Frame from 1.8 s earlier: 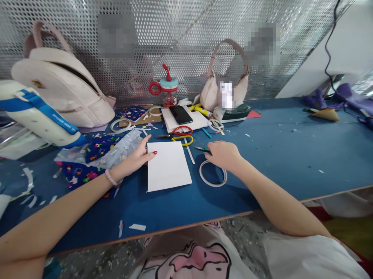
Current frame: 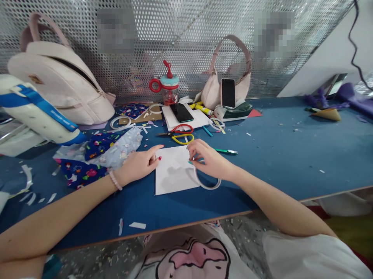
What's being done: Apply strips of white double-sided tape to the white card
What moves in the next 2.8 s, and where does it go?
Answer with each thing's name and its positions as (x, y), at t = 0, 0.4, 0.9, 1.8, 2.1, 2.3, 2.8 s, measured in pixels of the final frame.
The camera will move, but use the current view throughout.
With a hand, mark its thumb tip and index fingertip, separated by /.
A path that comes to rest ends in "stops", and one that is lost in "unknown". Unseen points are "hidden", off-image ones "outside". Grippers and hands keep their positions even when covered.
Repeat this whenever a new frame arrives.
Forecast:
white double-sided tape roll: (207, 174) (199, 176) (196, 180) (216, 183) stops
left hand: (158, 160)/(162, 147) (172, 183)/(170, 184) (169, 177)/(171, 180) (163, 179)/(161, 184) (165, 182)/(164, 187) (167, 180)/(166, 186) (168, 178)/(176, 176)
right hand: (194, 160)/(191, 159) (181, 182)/(175, 182) (179, 190)/(177, 179) (197, 183)/(206, 171) (201, 176)/(207, 171) (200, 174)/(202, 173) (185, 174)/(184, 175)

